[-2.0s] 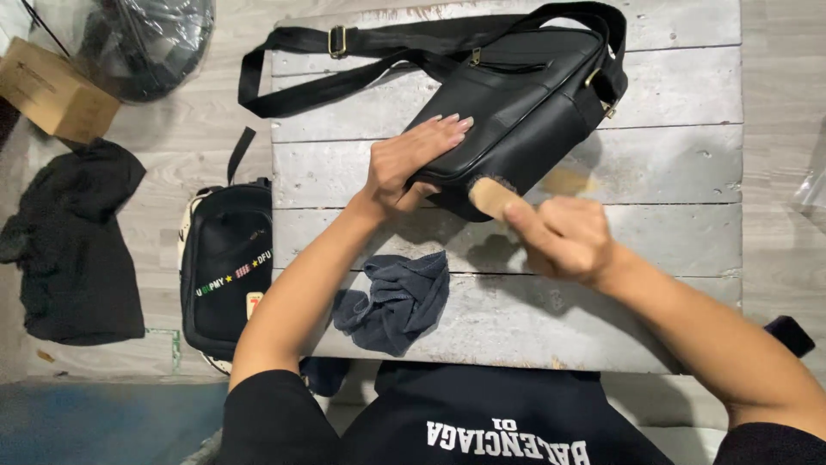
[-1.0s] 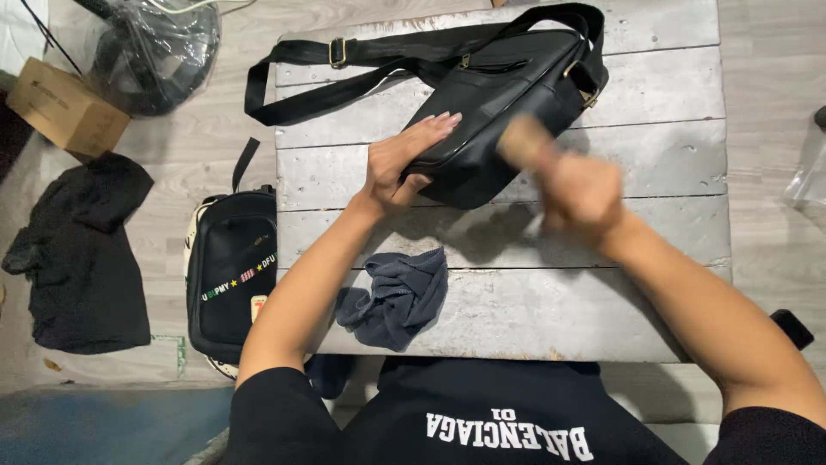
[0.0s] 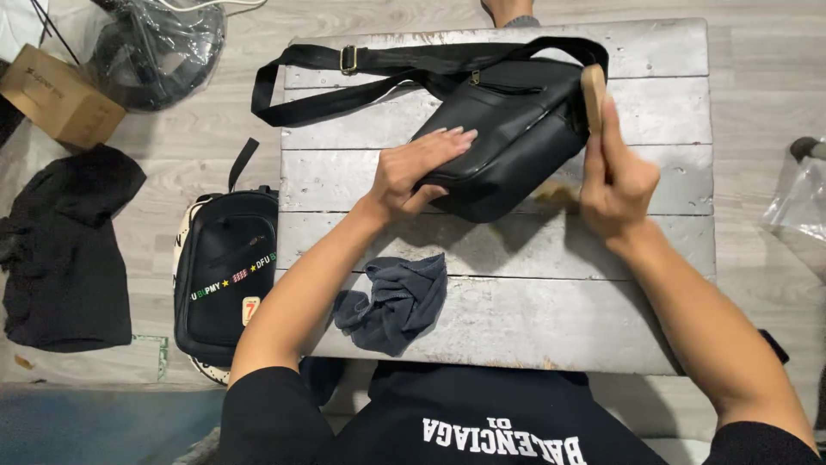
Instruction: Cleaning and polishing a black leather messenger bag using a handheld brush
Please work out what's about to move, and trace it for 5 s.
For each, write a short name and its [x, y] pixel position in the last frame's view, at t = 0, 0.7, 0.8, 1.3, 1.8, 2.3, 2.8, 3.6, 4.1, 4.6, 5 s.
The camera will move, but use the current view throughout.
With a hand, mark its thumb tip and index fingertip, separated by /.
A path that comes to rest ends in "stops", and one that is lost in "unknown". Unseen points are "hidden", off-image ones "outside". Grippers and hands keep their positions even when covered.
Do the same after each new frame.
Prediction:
black leather messenger bag: [503, 134] [508, 128] [507, 129] [502, 130] [505, 117] [499, 113] [502, 125] [506, 129] [501, 138] [502, 143] [497, 148]
wooden handheld brush: [592, 105] [517, 179] [587, 105] [595, 107] [521, 166] [495, 190] [549, 127] [489, 195] [572, 105] [585, 95] [568, 102]
left hand: [450, 192]/[469, 145] [443, 188]/[462, 139] [447, 188]/[468, 138] [443, 189]/[462, 140] [417, 170]/[442, 123] [414, 170]/[434, 126] [434, 184]/[454, 137] [451, 188]/[468, 141] [454, 193]/[471, 148] [459, 200]/[475, 155] [456, 206]/[472, 164]
right hand: [594, 135]/[598, 104] [535, 199]/[516, 170] [587, 138]/[591, 100] [587, 137]/[598, 110] [498, 220]/[505, 162] [515, 206]/[499, 186] [562, 162]/[547, 154] [525, 214]/[503, 194] [580, 142]/[570, 123] [595, 120]/[589, 92] [583, 129]/[575, 99]

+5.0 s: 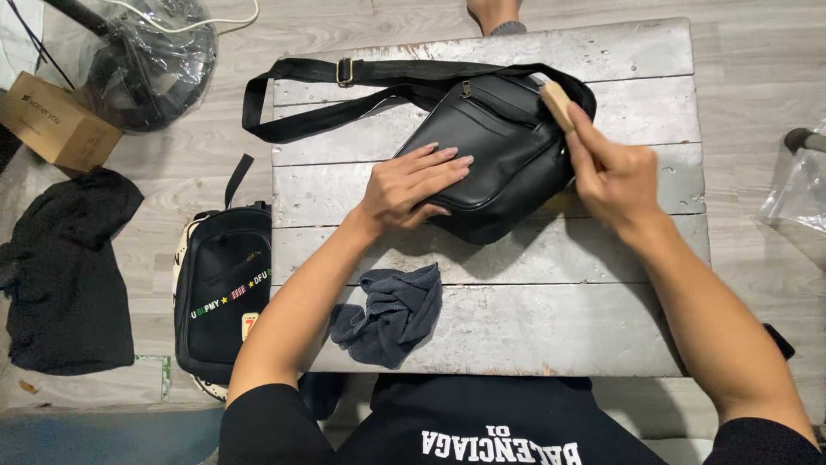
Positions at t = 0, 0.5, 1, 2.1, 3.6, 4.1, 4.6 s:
black leather messenger bag: [490, 155] [501, 126] [491, 112] [515, 123] [524, 163] [524, 158] [504, 143]
wooden handheld brush: [559, 108] [625, 74] [521, 140] [462, 198] [544, 96] [508, 150] [474, 205]
left hand: [451, 212]/[466, 171] [426, 173]/[438, 136] [385, 127]/[399, 103] [448, 164]/[438, 114] [457, 176]/[455, 129] [448, 154]/[449, 121] [425, 136]/[428, 105]
right hand: [574, 135]/[566, 106] [629, 102]/[651, 59] [539, 165]/[537, 128] [502, 216]/[471, 197] [561, 127]/[544, 90] [532, 185]/[515, 163] [510, 228]/[481, 208]

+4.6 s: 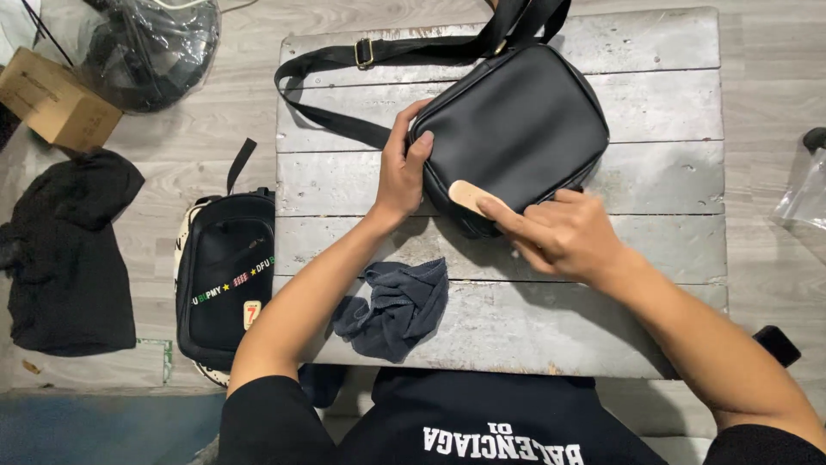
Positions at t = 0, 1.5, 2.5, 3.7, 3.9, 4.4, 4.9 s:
wooden handheld brush: [478, 201] [476, 211] [491, 182] [570, 104] [498, 170] [482, 192] [469, 211]
right hand: [514, 225]/[484, 204] [517, 230]/[486, 210] [519, 208]/[497, 180] [587, 128]/[578, 107] [522, 193]/[502, 164] [516, 217]/[490, 189] [501, 238]/[476, 204]

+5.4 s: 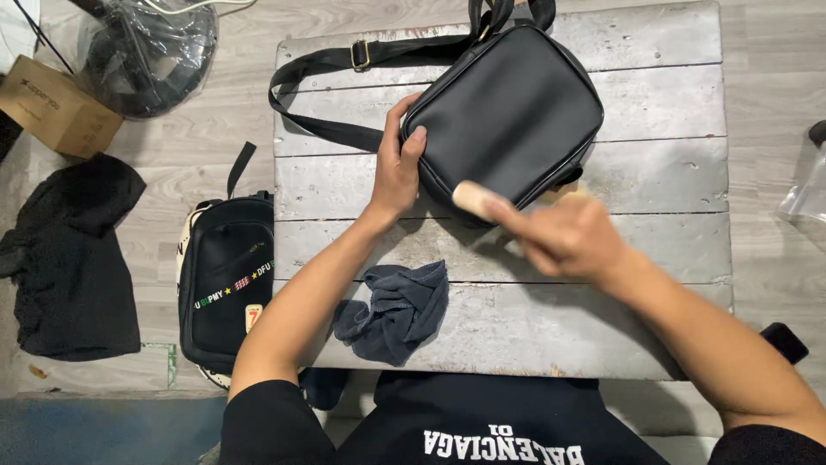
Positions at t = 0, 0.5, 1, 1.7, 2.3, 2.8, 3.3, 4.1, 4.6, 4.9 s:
black leather messenger bag: [503, 125] [527, 132] [535, 146] [537, 147] [529, 149] [501, 140] [492, 129] stops
wooden handheld brush: [483, 203] [496, 165] [538, 102] [484, 168] [502, 157] [509, 155] [539, 122] [475, 202] [483, 185] [579, 95]
left hand: [421, 126]/[418, 93] [457, 156]/[447, 95] [460, 165]/[465, 107] [441, 157]/[462, 110] [436, 151]/[453, 107] [406, 131]/[425, 91] [399, 125]/[416, 83] stops
right hand: [521, 226]/[491, 205] [535, 191]/[508, 168] [557, 128]/[532, 95] [526, 195]/[492, 175] [532, 172]/[505, 150] [539, 175]/[511, 148] [557, 145]/[534, 111] [512, 228]/[479, 202] [518, 212]/[492, 188] [590, 124]/[582, 89]

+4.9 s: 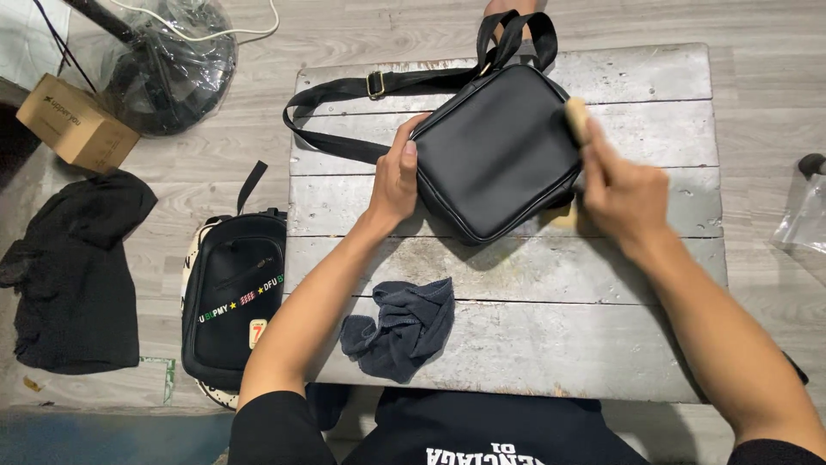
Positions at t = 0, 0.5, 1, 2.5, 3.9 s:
wooden handheld brush: [580, 125] [570, 132] [544, 151] [494, 199] [515, 177]
right hand: [590, 152]/[582, 119] [581, 176]/[569, 156] [558, 177]/[539, 144] [527, 226]/[503, 203] [538, 203]/[514, 178]

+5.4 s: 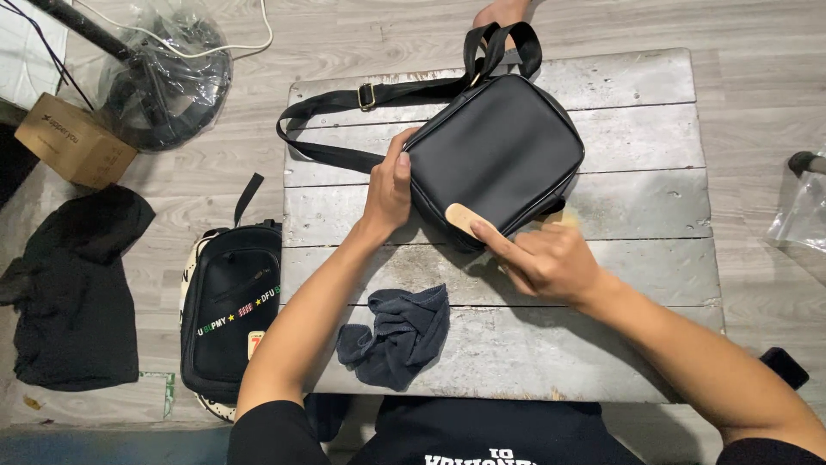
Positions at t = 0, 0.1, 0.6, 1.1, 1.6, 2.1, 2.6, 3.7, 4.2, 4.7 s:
wooden handheld brush: [470, 223] [503, 182] [517, 169] [549, 143] [561, 133] [567, 126] [561, 127] [492, 198] [478, 214] [481, 208]
right hand: [503, 250]/[474, 225] [527, 203]/[500, 172] [538, 189]/[511, 156] [563, 176]/[550, 156] [575, 156]/[559, 126] [581, 150]/[574, 119] [577, 151]/[566, 122] [525, 221]/[501, 193] [515, 240]/[486, 217] [517, 234]/[492, 207]

